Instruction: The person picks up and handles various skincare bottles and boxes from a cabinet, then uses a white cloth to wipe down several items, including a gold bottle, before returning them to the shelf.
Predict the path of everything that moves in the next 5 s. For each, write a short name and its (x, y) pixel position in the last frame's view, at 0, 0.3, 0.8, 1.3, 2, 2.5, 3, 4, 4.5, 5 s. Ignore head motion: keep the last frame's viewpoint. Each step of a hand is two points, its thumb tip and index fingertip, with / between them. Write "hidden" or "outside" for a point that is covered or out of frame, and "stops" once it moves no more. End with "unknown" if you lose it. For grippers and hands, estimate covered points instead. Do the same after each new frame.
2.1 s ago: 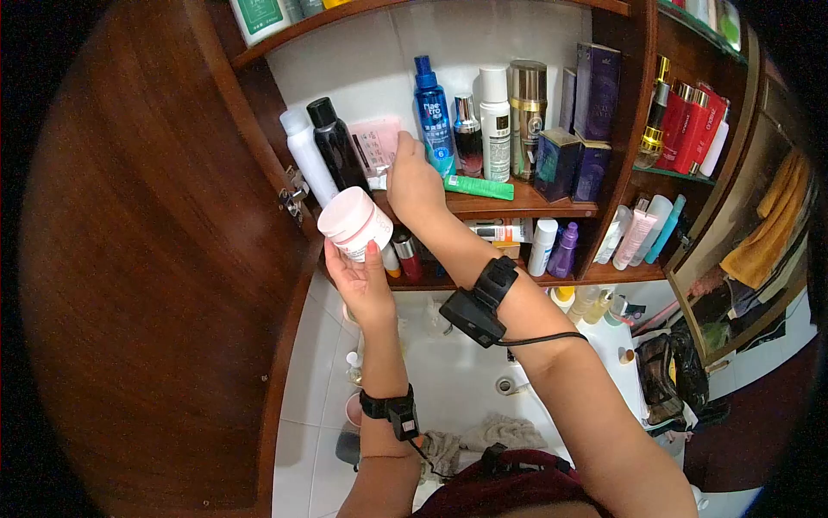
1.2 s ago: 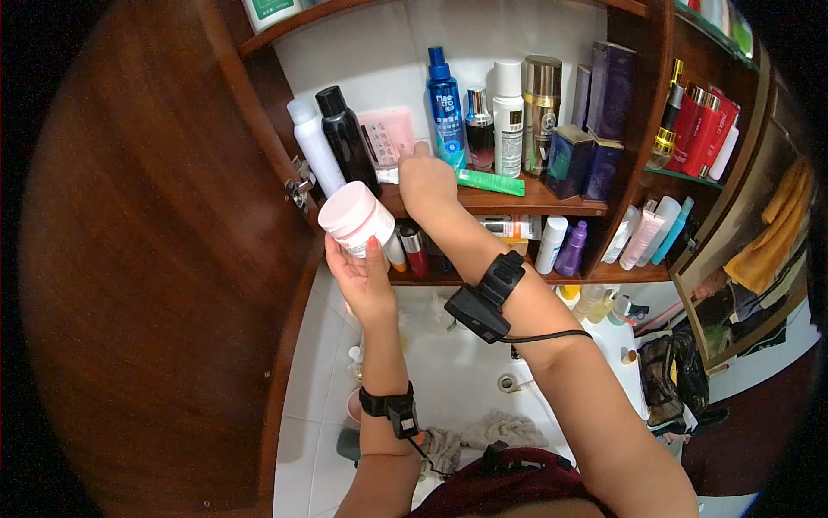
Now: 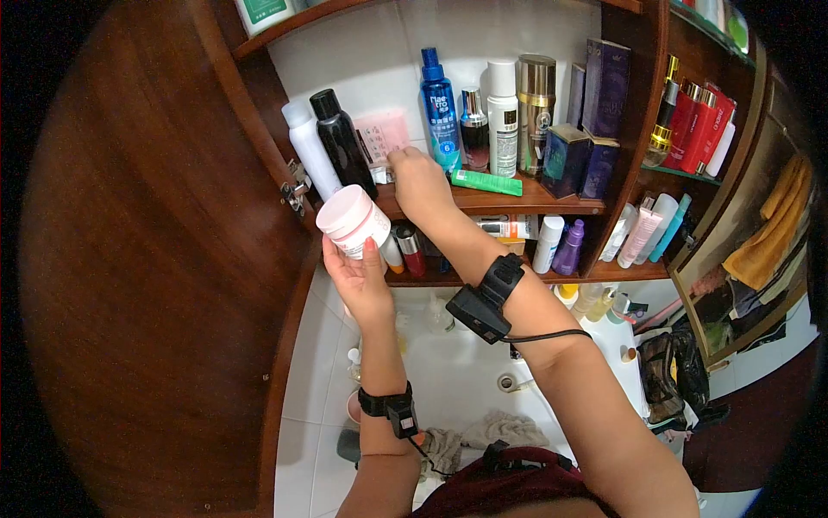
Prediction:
pink cream jar: (353, 220) (359, 219) (403, 185) (408, 174) (410, 165) stops
green tube: (488, 183) (488, 183) (488, 183) (488, 183) (477, 185) (478, 192) (447, 151) stops
left hand: (372, 239)/(330, 225) (379, 237)/(335, 220) (419, 211)/(378, 187) (417, 212)/(389, 189) (446, 219)/(426, 187) (477, 229)/(457, 189) (476, 239)/(447, 190) (480, 239)/(449, 190) (551, 234)/(537, 186) (572, 188)/(539, 149)
right hand: (403, 169)/(396, 164) (407, 173)/(398, 159) (438, 193)/(434, 175) (426, 211)/(434, 183) (499, 209)/(490, 188) (491, 210)/(493, 193) (439, 149)/(457, 137) (456, 172)/(468, 170) (577, 210)/(578, 195) (600, 218)/(601, 204)

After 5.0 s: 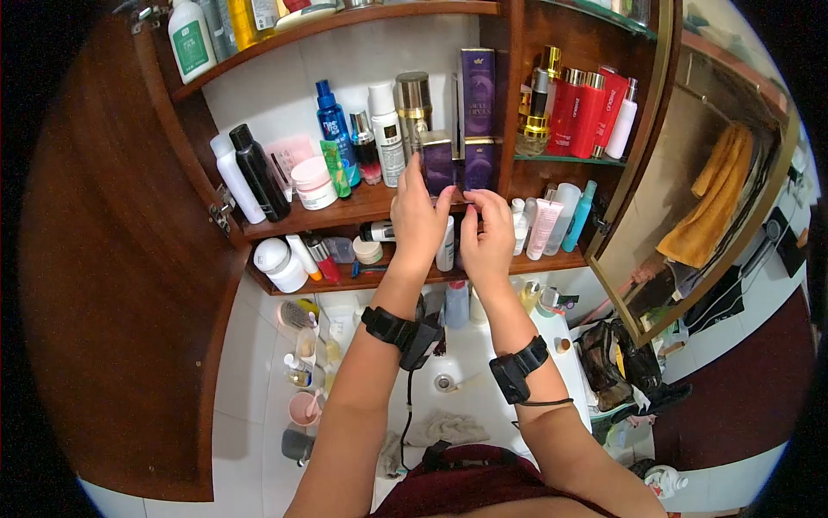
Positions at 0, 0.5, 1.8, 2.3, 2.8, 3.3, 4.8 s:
small purple box with gold top: (437, 162) (440, 162) (496, 307) (444, 271) (409, 229) (415, 188) (438, 168)
left hand: (449, 187)/(415, 157) (456, 187)/(412, 158) (470, 330)/(474, 295) (440, 296)/(433, 261) (417, 255)/(389, 230) (430, 213)/(392, 195) (463, 193)/(419, 174)
right hand: (472, 210)/(471, 197) (478, 225)/(475, 213) (486, 358)/(511, 287) (484, 332)/(495, 288) (483, 305)/(487, 273) (470, 267)/(472, 241) (469, 232)/(485, 187)

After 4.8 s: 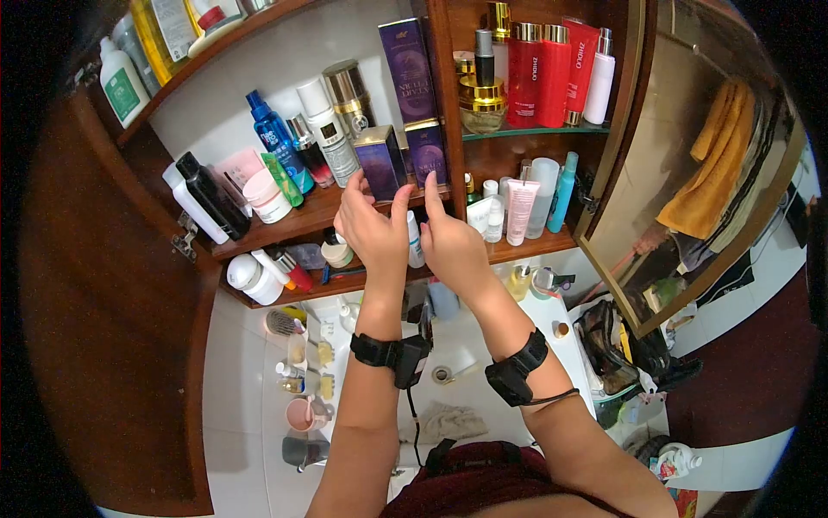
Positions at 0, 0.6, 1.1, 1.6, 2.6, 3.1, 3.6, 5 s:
tall purple box: (408, 71) (408, 71) (408, 71) (412, 82) (384, 215) (371, 228) (375, 232) (377, 232)
small purple box: (427, 152) (427, 152) (427, 152) (427, 152) (427, 152) (423, 158) (426, 191) (423, 226)
left hand: (412, 187)/(361, 173) (413, 191)/(357, 171) (411, 199)/(356, 171) (397, 198)/(353, 171) (348, 235)/(356, 211) (335, 245)/(341, 226) stops
right hand: (427, 228)/(438, 177) (418, 228)/(433, 176) (409, 108)/(396, 66) (399, 50)/(373, 23) (433, 207)/(442, 168) (440, 181)/(427, 141) (459, 219)/(439, 185) (469, 255)/(454, 214)

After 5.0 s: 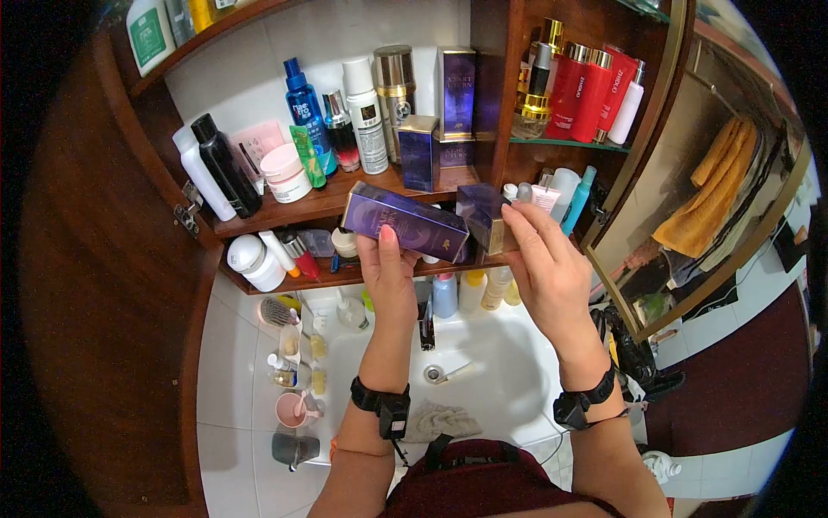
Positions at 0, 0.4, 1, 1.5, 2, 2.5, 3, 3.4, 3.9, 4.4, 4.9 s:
small purple box with gold top: (418, 153) (418, 153) (418, 153) (418, 153) (418, 153) (418, 153) (428, 142) (432, 144) (435, 146) stops
tall purple box: (406, 223) (404, 226) (405, 224) (403, 224) (419, 205) (454, 92) (459, 66) (460, 57) (470, 57) (468, 75) (468, 75)
small purple box: (485, 218) (480, 221) (473, 196) (464, 151) stops
left hand: (380, 228)/(378, 208) (379, 231)/(381, 215) (387, 232)/(384, 211) (383, 232)/(381, 218) (403, 214)/(393, 196) (435, 173)/(395, 140) (460, 171)/(431, 132) (460, 172)/(426, 132) (457, 173)/(409, 135) (449, 217)/(413, 183) (458, 339)/(448, 316)
right hand: (515, 251)/(512, 210) (511, 251)/(507, 206) (514, 217)/(504, 165) (490, 174)/(476, 142) (468, 195)/(465, 164) (459, 127)/(489, 91) (468, 105)/(485, 65) (434, 120)/(422, 85) (468, 127)/(453, 100) (497, 235)/(494, 217) (462, 314)/(464, 309)

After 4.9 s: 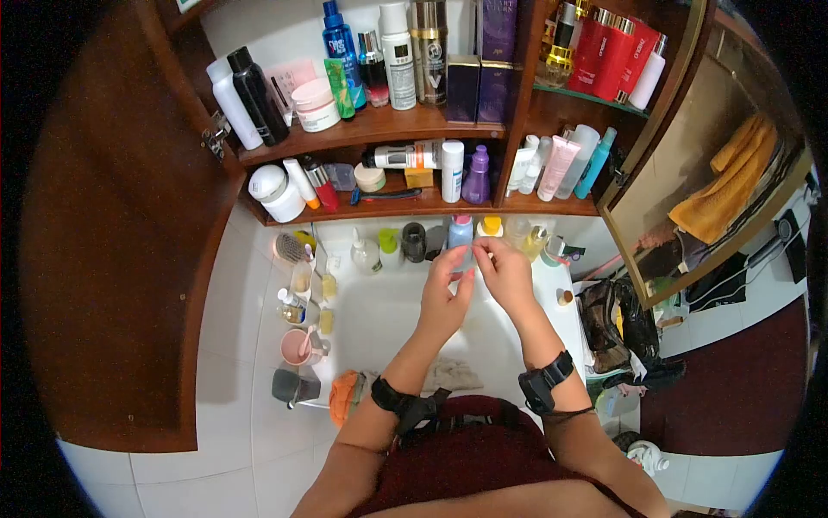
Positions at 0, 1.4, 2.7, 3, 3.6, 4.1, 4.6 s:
gold-framed cabinet door: (701, 155) (701, 155) (728, 150) (725, 156) (766, 137) stops
left hand: (470, 275)/(463, 250) (288, 367)/(267, 345) (287, 429)/(243, 415) (288, 433)/(247, 419) (405, 342)/(401, 335) (430, 381)/(418, 369) (465, 363)/(453, 360)
right hand: (477, 250)/(479, 246) (480, 314)/(480, 299) (707, 275)/(714, 258) (704, 277)/(706, 260) (526, 327)/(522, 323) (456, 387)/(457, 379) (454, 341)/(455, 337)

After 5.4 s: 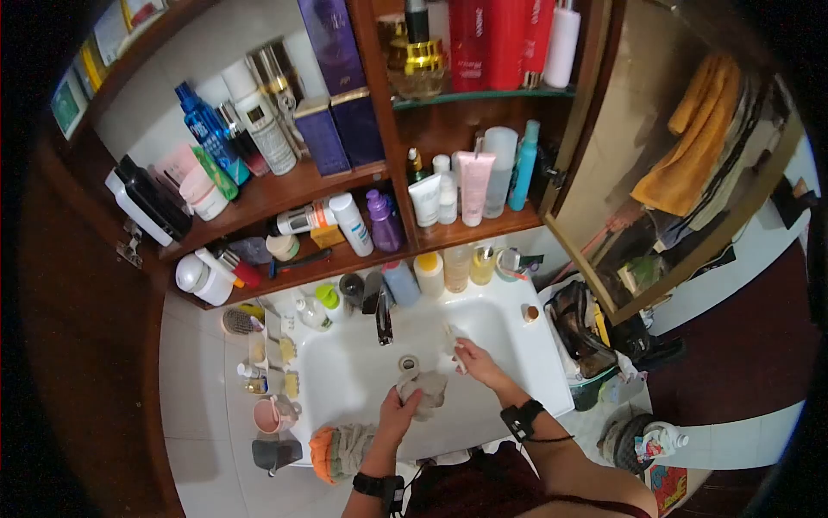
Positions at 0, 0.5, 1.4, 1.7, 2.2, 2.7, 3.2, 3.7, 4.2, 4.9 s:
white cloth: (424, 391) (444, 375) (434, 362) (443, 360) (449, 361) (447, 358) (446, 357) (448, 357) (448, 356) (443, 354)
slim cream tube: (452, 343) (506, 279) outside outside outside outside stops
left hand: (419, 390)/(413, 382) (432, 376)/(429, 363) (419, 360)/(418, 340) (428, 355)/(427, 338) (437, 355)/(435, 336) (438, 355)/(437, 338) (436, 354)/(436, 338) (439, 353)/(438, 338) (439, 352)/(438, 336) (427, 349)/(426, 331)
right hand: (454, 352)/(452, 345) (510, 287)/(517, 266) outside outside outside outside outside outside outside (753, 246)/(788, 253)

